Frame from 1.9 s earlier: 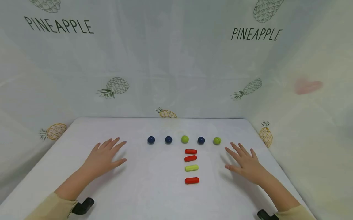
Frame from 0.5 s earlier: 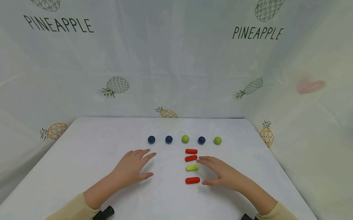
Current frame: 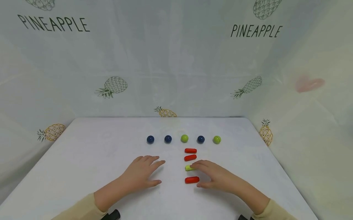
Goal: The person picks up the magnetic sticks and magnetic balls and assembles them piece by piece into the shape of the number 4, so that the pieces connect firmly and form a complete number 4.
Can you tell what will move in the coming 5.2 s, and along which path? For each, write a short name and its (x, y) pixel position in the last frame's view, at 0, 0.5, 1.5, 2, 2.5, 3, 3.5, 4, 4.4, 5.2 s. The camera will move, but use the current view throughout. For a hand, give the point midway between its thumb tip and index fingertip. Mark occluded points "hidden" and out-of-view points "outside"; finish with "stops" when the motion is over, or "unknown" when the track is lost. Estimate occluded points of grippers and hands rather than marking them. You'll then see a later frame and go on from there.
red magnetic stick: (192, 180) (192, 180) (191, 180) (188, 171) (182, 161) (177, 154) (169, 149) (163, 149) (158, 148) (153, 149)
left hand: (163, 175) (172, 183) (171, 183) (167, 175) (161, 162) (153, 149) (149, 141) (147, 138) stops
right hand: (194, 180) (191, 185) (189, 186) (187, 176) (181, 165) (174, 158) (166, 152) (160, 148) (156, 146) (151, 147)

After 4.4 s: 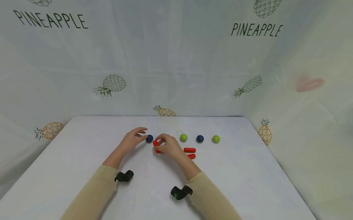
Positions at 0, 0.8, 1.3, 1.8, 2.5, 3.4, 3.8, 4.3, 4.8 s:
red magnetic stick: (157, 147) (152, 148) stops
right hand: (154, 145) (150, 146) (149, 147) (150, 148) (150, 148) (149, 148) (153, 144) (160, 139) (163, 138)

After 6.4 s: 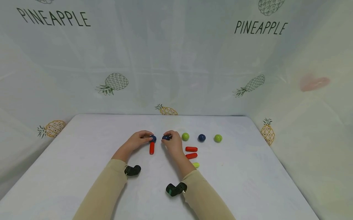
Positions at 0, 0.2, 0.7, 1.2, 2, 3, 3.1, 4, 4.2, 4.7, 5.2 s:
red magnetic stick: (152, 148) (152, 148) (152, 148) (152, 148) (152, 148) (152, 148) (152, 148) (153, 141) stops
dark blue magnetic ball: (167, 137) (165, 139) (164, 142) (160, 147) (155, 153) (151, 156) (151, 155) (151, 150) stops
right hand: (163, 139) (162, 140) (161, 143) (157, 149) (152, 155) (150, 158) (150, 157) (152, 152) (152, 152) (155, 150) (163, 149)

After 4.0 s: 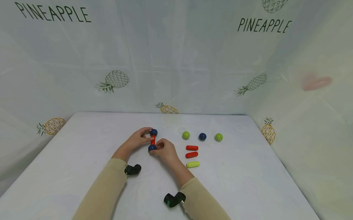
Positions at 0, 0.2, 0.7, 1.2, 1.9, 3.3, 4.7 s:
left hand: (153, 134) (152, 134) (153, 135) (153, 135) (154, 135) (153, 139) (153, 148)
right hand: (152, 151) (153, 150) (155, 149) (164, 148) (183, 148) (191, 161) (191, 167)

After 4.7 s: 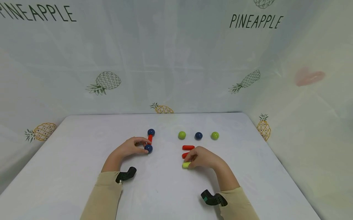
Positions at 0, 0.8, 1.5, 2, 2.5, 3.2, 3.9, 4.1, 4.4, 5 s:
yellow-green magnetic stick: (188, 165) (181, 156) (169, 148) (164, 145) (163, 144) (160, 148) stops
right hand: (188, 167) (179, 158) (167, 151) (162, 148) (160, 147) (158, 151) stops

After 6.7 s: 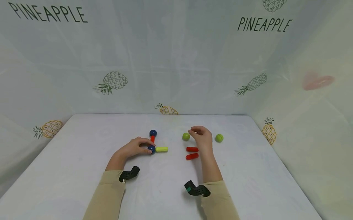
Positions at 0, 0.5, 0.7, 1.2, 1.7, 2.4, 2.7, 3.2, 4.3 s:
dark blue magnetic ball: (203, 138) (203, 138) (203, 138) (203, 137) (203, 138) (201, 141) (199, 138) (189, 137) (152, 168)
right hand: (191, 131) (200, 132) (201, 134) (202, 137) (202, 139) (202, 142) (199, 139) (188, 138) (156, 159)

